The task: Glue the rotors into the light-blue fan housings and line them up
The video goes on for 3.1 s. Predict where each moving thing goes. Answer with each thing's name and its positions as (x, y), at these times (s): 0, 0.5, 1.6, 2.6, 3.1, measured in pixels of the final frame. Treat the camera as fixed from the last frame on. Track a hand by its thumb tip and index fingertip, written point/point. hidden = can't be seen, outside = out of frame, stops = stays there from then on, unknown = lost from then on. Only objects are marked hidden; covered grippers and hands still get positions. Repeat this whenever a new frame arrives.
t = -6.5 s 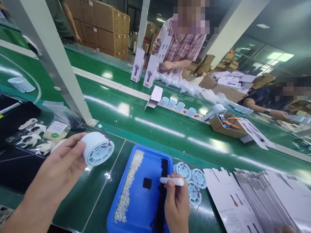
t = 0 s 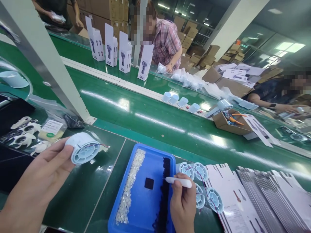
white pen-shaped applicator tool: (178, 182) (174, 173) (165, 205) (157, 181) (158, 209)
light-blue fan housing: (83, 148) (92, 157) (122, 172) (99, 165) (116, 176)
left hand: (76, 143)/(74, 135) (87, 150)/(89, 144) (120, 164)/(117, 167) (101, 157)/(97, 162) (115, 168)/(114, 171)
right hand: (177, 181)/(176, 176) (172, 175)/(170, 171) (171, 208)/(171, 202) (155, 180)/(154, 181) (161, 213)/(162, 204)

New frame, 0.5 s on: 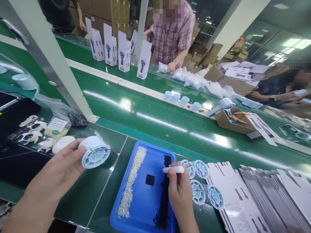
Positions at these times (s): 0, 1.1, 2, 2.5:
white pen-shaped applicator tool: (173, 170) (164, 197) (157, 177) (157, 200)
light-blue fan housing: (94, 152) (123, 167) (101, 160) (117, 170)
left hand: (89, 145)/(92, 140) (121, 158)/(118, 162) (103, 152)/(99, 157) (116, 163)/(115, 166)
right hand: (172, 171)/(170, 167) (170, 200)/(170, 194) (155, 175)/(154, 177) (160, 204)/(161, 196)

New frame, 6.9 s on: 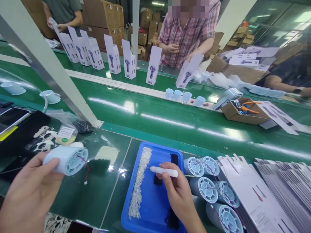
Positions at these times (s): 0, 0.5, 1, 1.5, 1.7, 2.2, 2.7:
white pen-shaped applicator tool: (164, 171) (171, 167) (185, 185) (182, 183) (176, 174) (174, 185) (176, 178)
light-blue fan housing: (67, 160) (85, 159) (95, 162) (96, 164) (99, 165) (100, 168) (96, 171)
left hand: (68, 155)/(62, 153) (82, 158)/(78, 155) (94, 160)/(90, 150) (94, 160)/(91, 155) (96, 160)/(95, 158) (98, 164)/(98, 160) (92, 165)/(92, 165)
right hand: (165, 173)/(162, 167) (170, 168)/(168, 168) (185, 186)/(182, 178) (182, 184)/(178, 177) (175, 176)/(172, 173) (169, 180)/(170, 183) (174, 175)/(174, 174)

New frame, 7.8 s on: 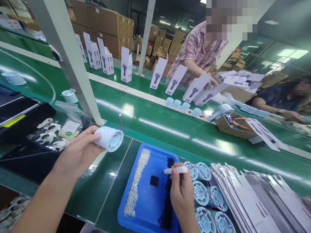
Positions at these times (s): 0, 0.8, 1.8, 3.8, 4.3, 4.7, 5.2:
white pen-shaped applicator tool: (176, 170) (175, 182) (166, 198) hidden hidden hidden (170, 171)
light-blue fan housing: (109, 138) (105, 149) (131, 162) (181, 137) (197, 153) (195, 156) (195, 156)
light-blue fan housing: (69, 96) (69, 96) (69, 96) (69, 96) (69, 96) (69, 96) (126, 108)
left hand: (102, 132)/(100, 134) (101, 144)/(102, 138) (126, 157)/(125, 163) (190, 147)/(180, 132) (205, 149)/(200, 140) (130, 112)/(128, 105) (124, 112)/(122, 107)
right hand: (175, 169)/(172, 166) (173, 181)/(172, 177) (166, 198)/(168, 194) unknown

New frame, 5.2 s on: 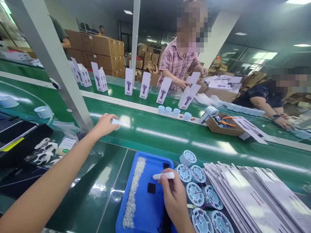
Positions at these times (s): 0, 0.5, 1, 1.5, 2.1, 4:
white pen-shaped applicator tool: (164, 176) (163, 179) (174, 190) (160, 184) (151, 190) hidden
light-blue fan housing: (116, 122) (105, 160) (107, 162) (113, 164) (117, 169) (186, 156)
left hand: (119, 125)/(117, 121) (112, 159)/(108, 153) (106, 157)/(101, 157) (110, 158)/(111, 154) (120, 165)/(123, 158) (195, 156)/(184, 147)
right hand: (163, 175)/(161, 173) (160, 176)/(160, 175) (173, 190)/(172, 186) (159, 184)/(157, 183) (151, 191)/(153, 186) unknown

